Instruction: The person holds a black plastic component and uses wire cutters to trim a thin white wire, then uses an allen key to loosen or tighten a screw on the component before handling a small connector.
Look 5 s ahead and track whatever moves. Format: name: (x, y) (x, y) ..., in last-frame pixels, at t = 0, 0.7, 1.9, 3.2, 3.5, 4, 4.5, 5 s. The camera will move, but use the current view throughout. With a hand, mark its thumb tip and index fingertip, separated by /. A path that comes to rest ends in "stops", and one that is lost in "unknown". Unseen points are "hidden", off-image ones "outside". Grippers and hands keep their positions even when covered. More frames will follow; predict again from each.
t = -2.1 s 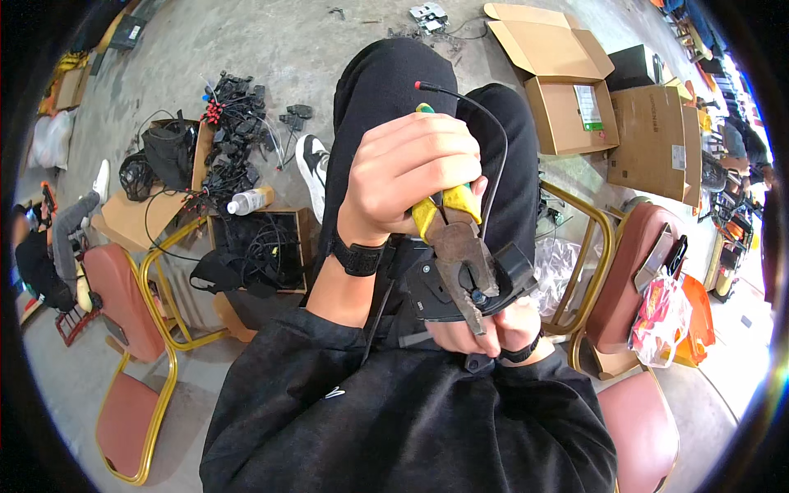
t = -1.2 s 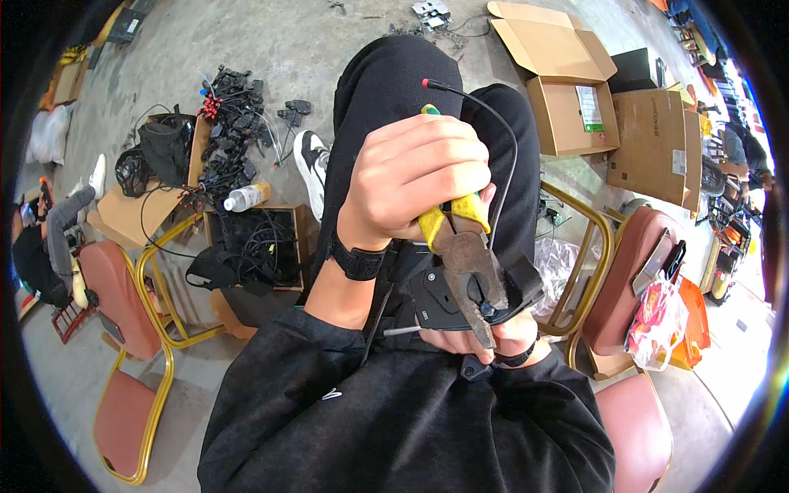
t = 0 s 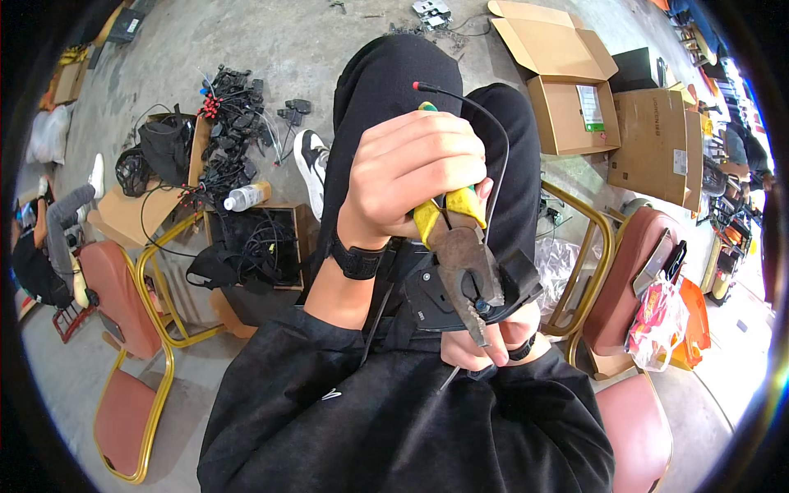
yellow and green handled pliers: (455, 235) hidden hidden (457, 236) (454, 235) (454, 233) (428, 213) (420, 186)
black plastic component with red-tipped cable: (466, 296) hidden hidden (469, 297) (468, 297) (468, 297) (464, 273) (452, 244)
silver allen key: (454, 373) (497, 398) hidden hidden hidden (445, 397) (470, 412) (483, 354)
right hand: (521, 306)/(505, 362) (517, 314)/(524, 351) (493, 315)/(466, 343) (476, 322)/(459, 330) (470, 312)/(459, 299) (516, 312)/(504, 372) (504, 290)/(518, 362) (455, 294)/(448, 308)

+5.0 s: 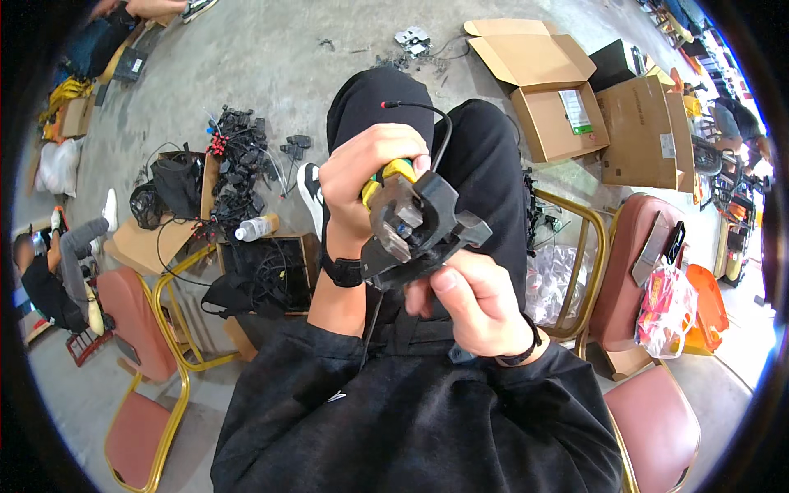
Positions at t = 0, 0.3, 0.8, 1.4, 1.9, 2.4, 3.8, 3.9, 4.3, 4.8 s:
yellow and green handled pliers: (392, 194) (392, 183) (394, 187) (417, 190) (372, 215) (288, 274) hidden hidden hidden hidden
black plastic component with red-tipped cable: (425, 240) (422, 229) (422, 230) (463, 222) (447, 226) (478, 213) (423, 239) (429, 239) (433, 229) (433, 220)
silver allen key: (455, 330) (459, 298) (462, 250) (518, 215) (500, 232) (451, 233) (470, 222) (477, 223) (481, 225) (481, 229)
left hand: (426, 161)/(417, 147) (423, 158)/(414, 143) (422, 157)/(416, 144) (409, 166)/(411, 152) (339, 218)/(367, 158) (288, 250)/(293, 256) (303, 224)/(308, 211) (351, 238)/(359, 221) (426, 250)/(430, 219) (428, 246)/(431, 219)
right hand: (425, 278)/(422, 293) (428, 260)/(431, 253) (461, 258)/(429, 267) (500, 221)/(483, 211) (460, 232)/(463, 200) (510, 202)/(486, 185) (444, 230)/(437, 211) (450, 236)/(434, 220) (458, 225)/(428, 212) (449, 233)/(431, 212)

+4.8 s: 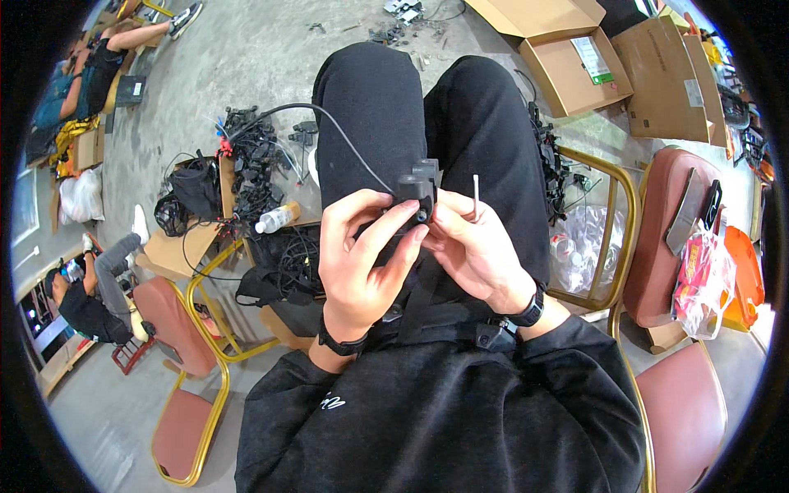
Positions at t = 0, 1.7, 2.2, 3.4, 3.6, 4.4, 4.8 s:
black plastic component with red-tipped cable: (417, 200) (414, 203) (399, 198) (397, 195) (393, 196) (392, 198) (378, 192)
silver allen key: (476, 203) (490, 230) (479, 233) (463, 239) (461, 239) (458, 244) (464, 246)
left hand: (416, 228)/(409, 201) (404, 217)/(382, 208) (376, 201)/(378, 190) (376, 145)/(398, 156) (367, 149)/(389, 159) (367, 153)/(388, 167) (349, 153)/(372, 161)
right hand: (439, 211)/(417, 190) (425, 218)/(432, 203) (415, 226)/(422, 196) (421, 222)/(424, 205) (419, 221)/(423, 204) (416, 227)/(419, 212) (423, 229)/(420, 213)

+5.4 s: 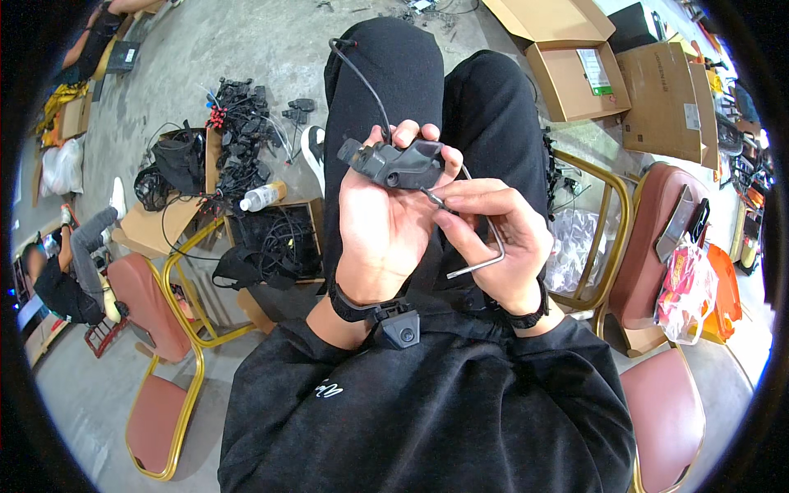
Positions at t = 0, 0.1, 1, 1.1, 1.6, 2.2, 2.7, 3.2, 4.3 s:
black plastic component with red-tipped cable: (397, 164) (399, 163) (413, 168) (414, 168) (419, 162) (447, 174) (475, 181) (621, 180) (629, 226)
silver allen key: (498, 240) (494, 241) (500, 246) (508, 245) (487, 243) (503, 232) (531, 253) (572, 217) (596, 268)
dark metal bolt: (435, 200) (429, 201) (439, 198) (446, 200) (414, 204) hidden hidden hidden hidden
left hand: (371, 128)/(395, 141) (374, 128)/(397, 141) (386, 129)/(409, 135) (389, 128)/(413, 133) (397, 129)/(420, 131) (425, 142)/(464, 138) (443, 165)/(489, 162) (358, 188)/(369, 189) (419, 231)/(404, 237)
right hand: (439, 220)/(453, 201) (437, 222)/(452, 203) (445, 221)/(459, 201) (451, 222)/(468, 202) (435, 236)/(432, 206) (451, 211)/(480, 147) (471, 225)/(504, 162) (608, 218)/(599, 182) (619, 260)/(614, 224)

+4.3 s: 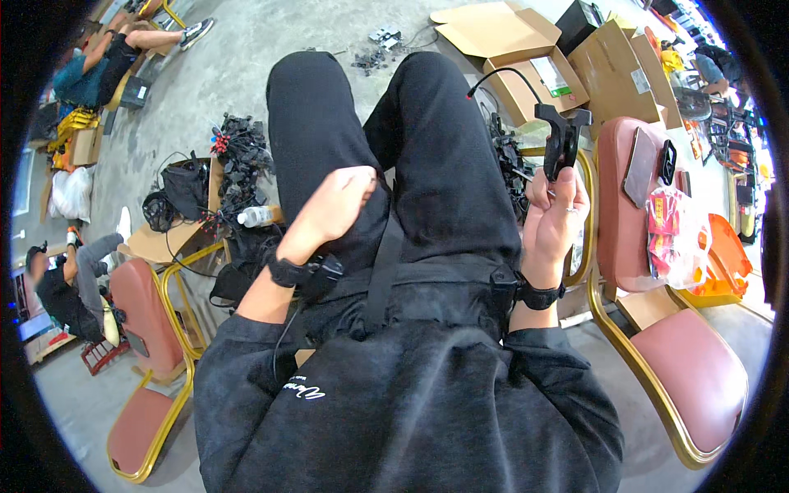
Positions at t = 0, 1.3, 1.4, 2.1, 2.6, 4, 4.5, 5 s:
black plastic component with red-tipped cable: (561, 139) (497, 122) (494, 123) (490, 119) (492, 113) (469, 107) outside outside
silver allen key: (546, 190) (484, 171) (482, 172) (477, 164) (482, 165) (457, 140) (464, 73) (467, 21)
left hand: (377, 188)/(367, 199) (292, 277)/(293, 293) (289, 273)/(293, 288) (292, 227)/(318, 223) (295, 281)/(311, 284) (276, 336)/(284, 341) (383, 60)/(385, 66) (392, 134)/(391, 131)
right hand: (562, 170)/(550, 147) (505, 146)/(492, 142) (512, 143)/(498, 145) (505, 141)/(484, 128) (504, 138)/(489, 122) (477, 125)/(470, 107) outside outside

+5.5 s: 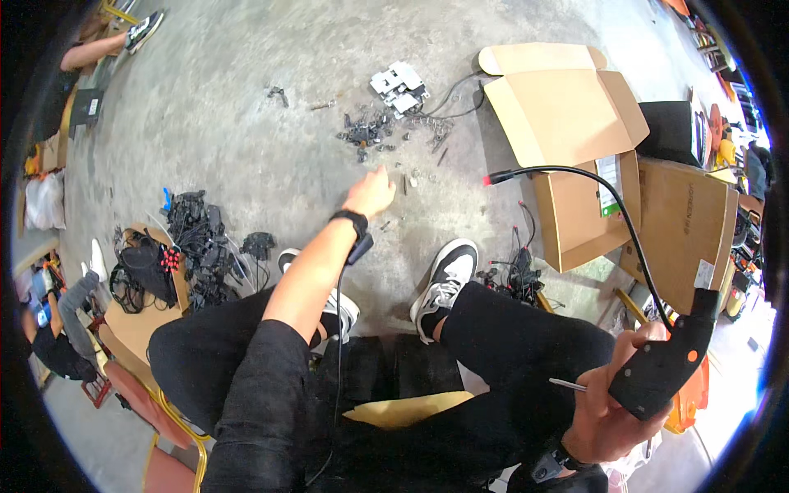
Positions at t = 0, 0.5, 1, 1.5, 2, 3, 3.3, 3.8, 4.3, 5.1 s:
black plastic component with red-tipped cable: (663, 364) (669, 336) (667, 339) (647, 370) (506, 471) (402, 435) (436, 431) (406, 441) (401, 443) (391, 466)
silver allen key: (572, 386) (584, 372) (580, 379) (584, 375) (505, 476) (402, 446) (433, 442) (404, 452) (410, 456) (417, 477)
small metal spring: hidden hidden hidden (410, 112) outside (327, 424) (357, 415) (337, 424) (333, 430) hidden
small round metal connector: hidden hidden hidden hidden outside (311, 445) (301, 434) (305, 427) (323, 425) (329, 431)
left hand: (392, 183)/(381, 179) (402, 137)/(394, 128) (405, 129)/(404, 124) (408, 117)/(409, 111) outside/(356, 486) (320, 429)/(313, 436) (285, 441)/(298, 420) (281, 432)/(300, 412) (306, 431)/(314, 413) (314, 439)/(328, 417)
right hand: (674, 382)/(661, 323) (668, 382)/(653, 313) (676, 392)/(656, 319) (649, 380)/(626, 336) (441, 486)/(434, 456) (335, 431)/(340, 407) (377, 429)/(379, 402) (345, 436)/(355, 421) (342, 446)/(353, 425) (345, 468)/(350, 449)

